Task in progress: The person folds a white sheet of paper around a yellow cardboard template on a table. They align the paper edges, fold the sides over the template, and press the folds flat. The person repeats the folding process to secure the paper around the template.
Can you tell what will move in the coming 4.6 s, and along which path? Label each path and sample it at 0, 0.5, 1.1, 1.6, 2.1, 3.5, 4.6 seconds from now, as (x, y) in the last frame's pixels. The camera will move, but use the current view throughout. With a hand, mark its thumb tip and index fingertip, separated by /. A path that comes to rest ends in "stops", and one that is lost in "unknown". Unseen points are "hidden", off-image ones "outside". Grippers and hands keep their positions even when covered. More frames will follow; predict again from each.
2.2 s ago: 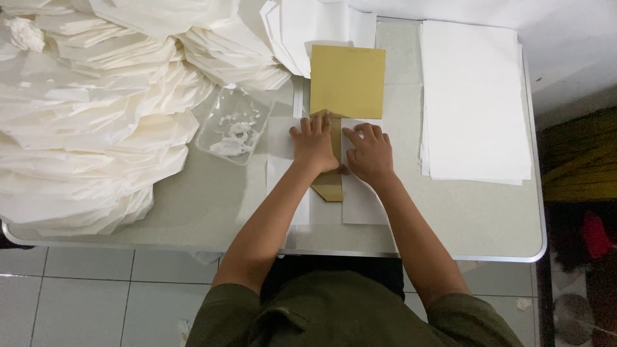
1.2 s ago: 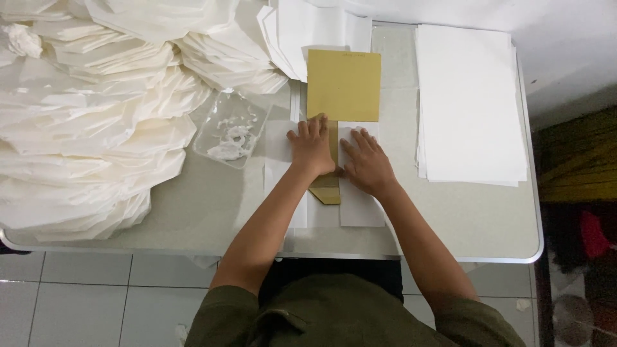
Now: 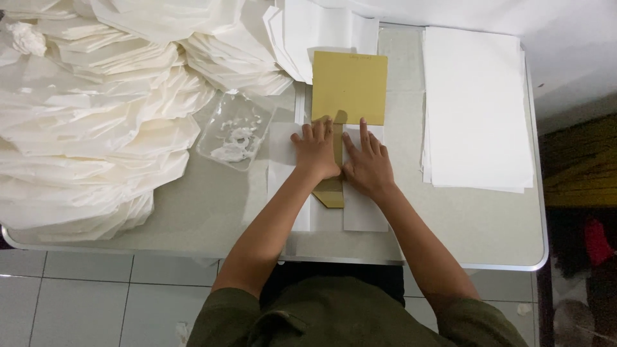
left hand: (333, 172)/(329, 123) (331, 175)/(330, 125) (339, 176)/(330, 120) (337, 175)/(330, 121) (347, 179)/(330, 122) stops
right hand: (346, 159)/(343, 135) (358, 160)/(359, 121) (352, 163)/(343, 140) (350, 153)/(344, 130) (366, 154)/(380, 116) (352, 222)/(346, 200) (364, 218)/(366, 199)

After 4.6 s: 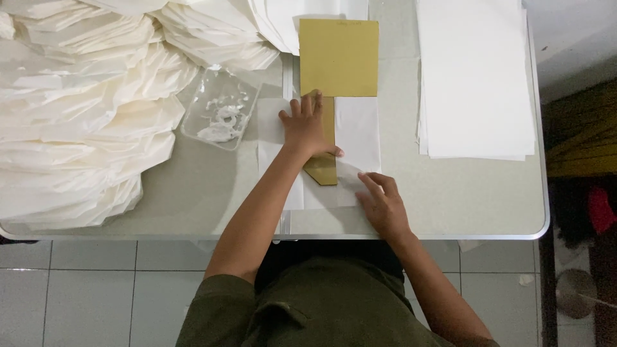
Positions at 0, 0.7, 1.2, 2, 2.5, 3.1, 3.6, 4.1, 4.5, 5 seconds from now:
right hand: (359, 194)/(359, 175) (352, 203)/(341, 196) (341, 210)/(335, 195) (324, 225)/(339, 187) (330, 208)/(344, 189) (333, 208)/(344, 182) (336, 220)/(338, 179) (344, 222)/(341, 194) (331, 210)/(338, 174) (326, 225)/(341, 187)

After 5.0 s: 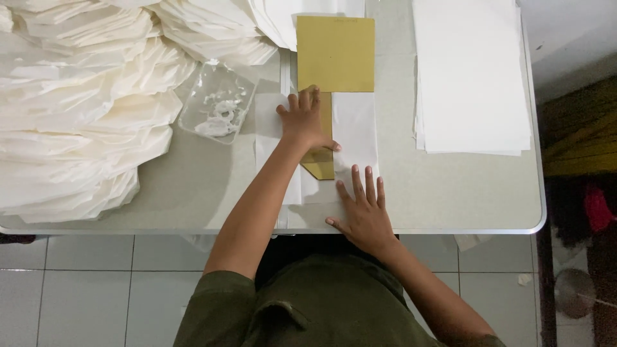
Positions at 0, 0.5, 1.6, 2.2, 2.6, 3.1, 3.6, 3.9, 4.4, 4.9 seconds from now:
right hand: (322, 219)/(338, 183) (316, 219)/(338, 173) (325, 231)/(337, 191) (329, 232)/(341, 193) (324, 211)/(341, 192) (328, 227)/(336, 191) (338, 215)/(336, 193) (325, 218)/(337, 177) (325, 232)/(335, 204) (331, 216)/(335, 194)

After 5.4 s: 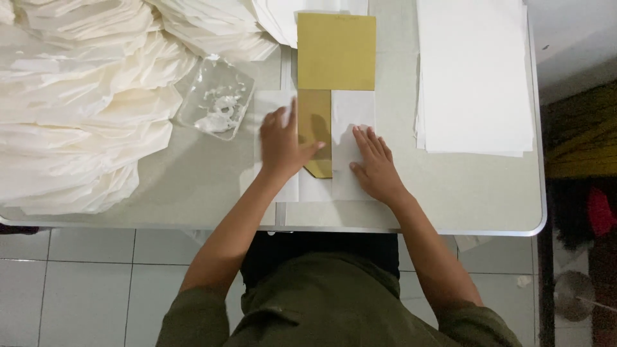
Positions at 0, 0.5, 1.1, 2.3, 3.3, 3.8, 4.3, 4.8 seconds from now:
left hand: (321, 144)/(293, 98) (286, 143)/(251, 117) (334, 153)/(342, 109) (336, 152)/(327, 120) (341, 158)/(318, 106) (341, 158)/(318, 107) (347, 190)/(330, 130) (355, 201)/(344, 136)
right hand: (353, 165)/(353, 129) (352, 163)/(353, 129) (357, 161)/(361, 125) (358, 162)/(361, 126) (334, 99)/(372, 58) (330, 114)/(360, 70) (331, 111)/(360, 74) (333, 112)/(358, 77)

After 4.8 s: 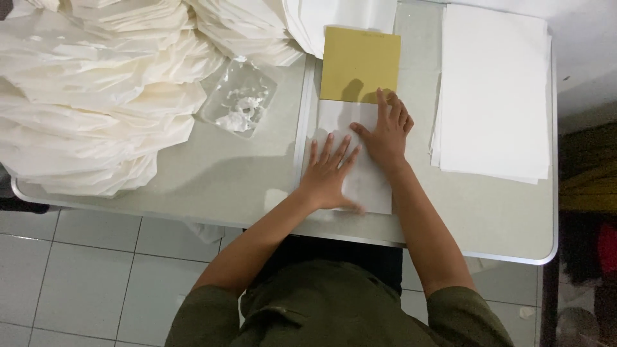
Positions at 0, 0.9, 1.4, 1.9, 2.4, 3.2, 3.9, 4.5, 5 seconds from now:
yellow cardboard template: (358, 93) (358, 93) (358, 93) (358, 93) (358, 95) (358, 111) (354, 120) (352, 122) (357, 127)
white paper sheet: (354, 157) (354, 157) (354, 157) (354, 157) (344, 157) (346, 162) (343, 172) (341, 178) (340, 182)
left hand: (366, 212)/(360, 147) (368, 238)/(373, 174) (368, 209)/(369, 168) (350, 157)/(337, 122) (347, 148)/(339, 114) (362, 162)/(349, 128) (320, 171)/(300, 127) (322, 161)/(322, 128) (316, 163)/(316, 121)
right hand: (350, 123)/(378, 91) (352, 123)/(379, 92) (386, 113)/(414, 90) (391, 115)/(418, 90) (385, 118)/(415, 88) (385, 117)/(420, 84) (384, 131)/(388, 101) (363, 119)/(378, 80) (371, 96)/(401, 52)

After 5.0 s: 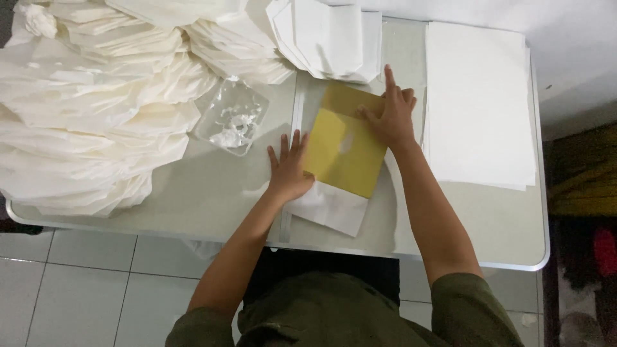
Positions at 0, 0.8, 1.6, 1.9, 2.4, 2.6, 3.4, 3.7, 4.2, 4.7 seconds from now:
yellow cardboard template: (348, 139) (365, 121) (347, 132) (348, 130) (336, 117) (333, 105) (337, 127) (345, 147) (356, 138) (356, 138)
white paper sheet: (334, 194) (340, 191) (335, 198) (336, 196) (339, 184) (343, 177) (344, 186) (345, 201) (345, 193) (349, 190)
left hand: (310, 176)/(308, 134) (323, 172)/(324, 166) (316, 164)/(320, 160) (314, 139)/(296, 159) (306, 132)/(313, 132) (304, 124)/(310, 125) (317, 141)/(317, 137) (311, 164)/(290, 125) (347, 198)/(339, 161) (341, 172)/(343, 168)
right hand: (360, 109)/(387, 67) (373, 91)/(436, 46) (344, 102)/(382, 65) (350, 98)/(387, 61) (350, 210)/(354, 157) (357, 207)/(359, 177) (369, 186)/(361, 156) (365, 204)/(362, 168) (365, 191)/(368, 158) (366, 178)/(378, 150)

